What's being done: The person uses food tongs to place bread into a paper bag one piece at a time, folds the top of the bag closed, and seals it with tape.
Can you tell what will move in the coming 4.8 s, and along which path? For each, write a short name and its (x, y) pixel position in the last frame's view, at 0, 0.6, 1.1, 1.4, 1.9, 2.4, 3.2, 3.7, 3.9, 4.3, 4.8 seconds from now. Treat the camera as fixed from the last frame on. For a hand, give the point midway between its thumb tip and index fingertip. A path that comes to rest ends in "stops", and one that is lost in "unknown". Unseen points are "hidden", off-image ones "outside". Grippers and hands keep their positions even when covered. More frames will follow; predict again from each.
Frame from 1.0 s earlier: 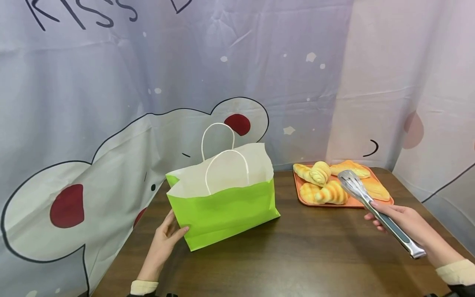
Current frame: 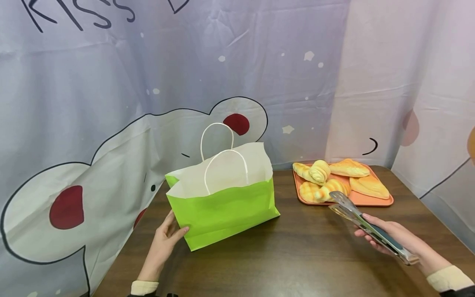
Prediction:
metal food tongs: (373, 229) (360, 223) (354, 220) (354, 221) (358, 224) (369, 225) (370, 212) (359, 201) (353, 196) (337, 189) (314, 189)
striped croissant: (332, 190) (332, 190) (332, 190) (334, 189) (337, 188) (345, 186) (344, 166) (328, 153) (320, 147) (303, 139) (281, 134)
right hand: (363, 224) (354, 217) (349, 215) (347, 215) (349, 218) (360, 217) (362, 204) (352, 195) (344, 191) (328, 184) (305, 185)

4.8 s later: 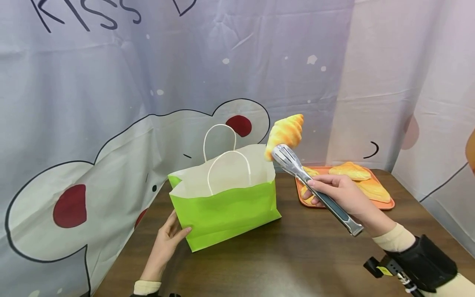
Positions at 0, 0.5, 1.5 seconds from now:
metal food tongs: (317, 190) (308, 192) (304, 192)
striped croissant: (285, 134) (274, 136) (248, 141)
right hand: (308, 186) (299, 188) (298, 189)

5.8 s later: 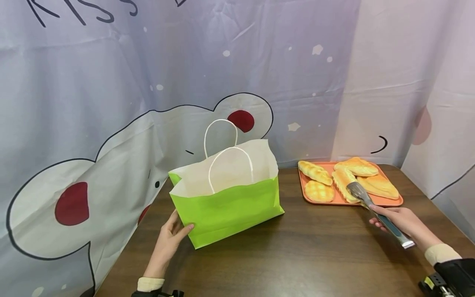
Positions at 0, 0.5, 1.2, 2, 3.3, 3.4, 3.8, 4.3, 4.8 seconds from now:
metal food tongs: (379, 214) (378, 214) (384, 210) (374, 201) (335, 186) (331, 185) (319, 188) (316, 189) (319, 186)
long bread with ridged edges: (346, 183) (345, 183) (347, 178) (330, 164) (277, 145) (273, 146) (260, 150) (253, 166) hidden
right hand: (376, 212) (374, 212) (377, 209) (368, 197) (328, 183) (323, 184) (310, 186) (308, 186) (313, 183)

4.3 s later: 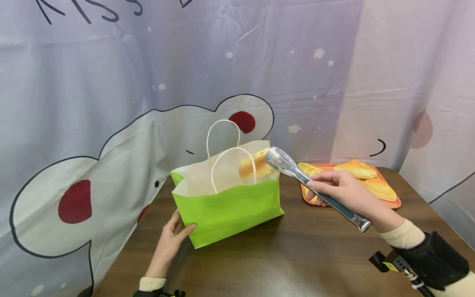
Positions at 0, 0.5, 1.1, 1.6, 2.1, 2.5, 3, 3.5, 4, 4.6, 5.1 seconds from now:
metal food tongs: (317, 189) (320, 186) (346, 189) (358, 196) (363, 203) (364, 207) (359, 206) (351, 200) (350, 204) (357, 201) (361, 196)
tapered twisted bread roll: (310, 170) (310, 170) (310, 170) (310, 170) (310, 170) (310, 170) (310, 170) (310, 170) (314, 171) (317, 168) (321, 166)
right hand: (310, 186) (314, 183) (338, 186) (350, 194) (357, 199) (358, 203) (352, 202) (346, 196) (343, 198) (351, 194) (357, 188)

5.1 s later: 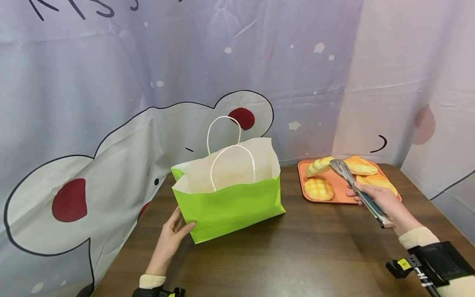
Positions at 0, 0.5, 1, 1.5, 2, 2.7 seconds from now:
metal food tongs: (361, 194) (361, 187) (358, 178) (353, 171) (345, 158) (320, 171)
tapered twisted bread roll: (320, 166) (317, 157) (311, 147) (304, 139) (292, 122) (264, 139)
right hand: (357, 186) (356, 180) (353, 171) (347, 163) (340, 152) (314, 167)

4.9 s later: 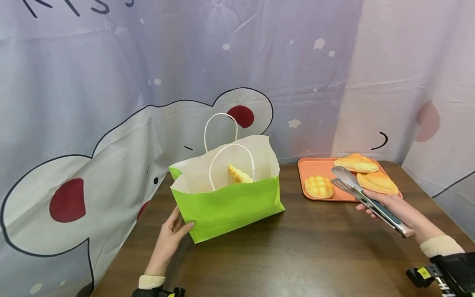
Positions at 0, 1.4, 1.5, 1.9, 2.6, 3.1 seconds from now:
metal food tongs: (371, 202) (366, 208) (363, 208) (363, 210) (369, 206) (370, 197)
round crosshatched bun: (319, 187) (319, 187) (319, 187) (316, 185) (322, 177) (319, 167)
right hand: (366, 196) (358, 207) (358, 207) (356, 209) (359, 202) (360, 192)

